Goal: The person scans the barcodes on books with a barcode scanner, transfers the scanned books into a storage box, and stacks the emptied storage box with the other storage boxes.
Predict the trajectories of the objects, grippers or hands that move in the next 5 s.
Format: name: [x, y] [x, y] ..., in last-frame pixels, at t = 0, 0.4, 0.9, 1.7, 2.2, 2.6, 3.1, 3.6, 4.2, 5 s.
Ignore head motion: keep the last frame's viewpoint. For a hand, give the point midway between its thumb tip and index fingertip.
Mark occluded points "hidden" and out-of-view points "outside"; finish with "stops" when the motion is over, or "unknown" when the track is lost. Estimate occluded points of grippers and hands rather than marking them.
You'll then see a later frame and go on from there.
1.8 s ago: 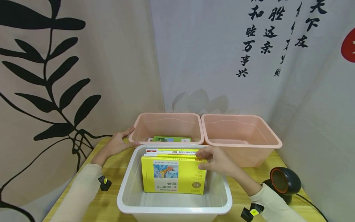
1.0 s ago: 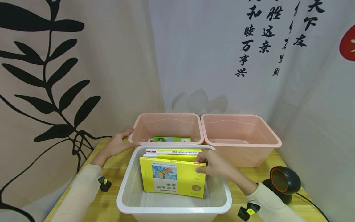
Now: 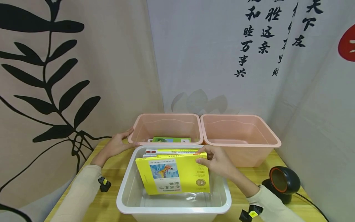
yellow book with a blue picture panel: [174, 175] [174, 168] [175, 157] [189, 143] [208, 140] [229, 138] [256, 140] [277, 153] [280, 180] [285, 194]
right hand: [193, 158] [195, 150] [199, 140] [217, 127] [237, 124] [261, 123] [291, 125] [312, 138] [307, 159] [306, 171]

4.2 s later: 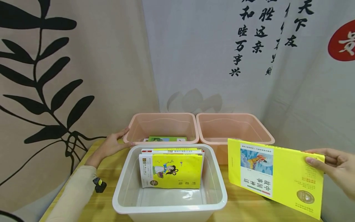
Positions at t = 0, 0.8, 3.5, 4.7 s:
yellow book with a blue picture panel: [273, 176] [278, 190] hidden [251, 130]
right hand: [299, 156] [298, 167] unknown

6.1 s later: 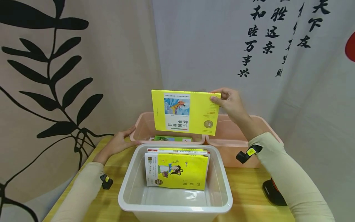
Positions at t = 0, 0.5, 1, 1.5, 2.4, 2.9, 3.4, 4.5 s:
yellow book with a blue picture panel: [186, 113] [172, 118] [168, 127] [165, 132] [170, 139] stops
right hand: [207, 96] [192, 103] [184, 113] [179, 120] [189, 121] [193, 127] [195, 142] [193, 160]

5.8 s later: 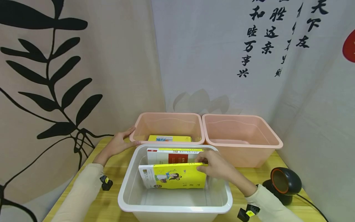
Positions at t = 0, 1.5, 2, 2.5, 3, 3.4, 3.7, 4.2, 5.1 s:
yellow book with a cartoon girl and white band: [174, 176] [179, 175] [179, 165] [190, 149] [219, 139] [245, 139] [262, 142] [282, 156] [284, 188]
right hand: [193, 166] [194, 152] [199, 146] [216, 131] [246, 122] [275, 122] [293, 125] [314, 137] [310, 169]

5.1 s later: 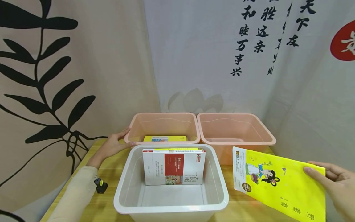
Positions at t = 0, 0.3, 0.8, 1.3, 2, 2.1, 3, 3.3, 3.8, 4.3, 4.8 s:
yellow book with a cartoon girl and white band: [278, 183] [279, 188] [285, 191] [285, 188] [275, 160] [273, 155] [230, 119] [212, 116] [191, 115] [174, 116] [163, 125]
right hand: [301, 164] [301, 168] [305, 170] [304, 167] [302, 141] [300, 136] [255, 102] [237, 100] [212, 98] [191, 99] [178, 109]

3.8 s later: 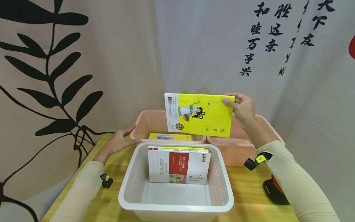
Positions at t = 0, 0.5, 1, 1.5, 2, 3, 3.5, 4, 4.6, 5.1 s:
yellow book with a cartoon girl and white band: [199, 115] [181, 115] [170, 124] [169, 129] [170, 132] [172, 137] stops
right hand: [219, 98] [198, 98] [185, 107] [180, 116] [181, 120] [189, 121] [194, 127] [197, 141] [197, 150] [197, 152]

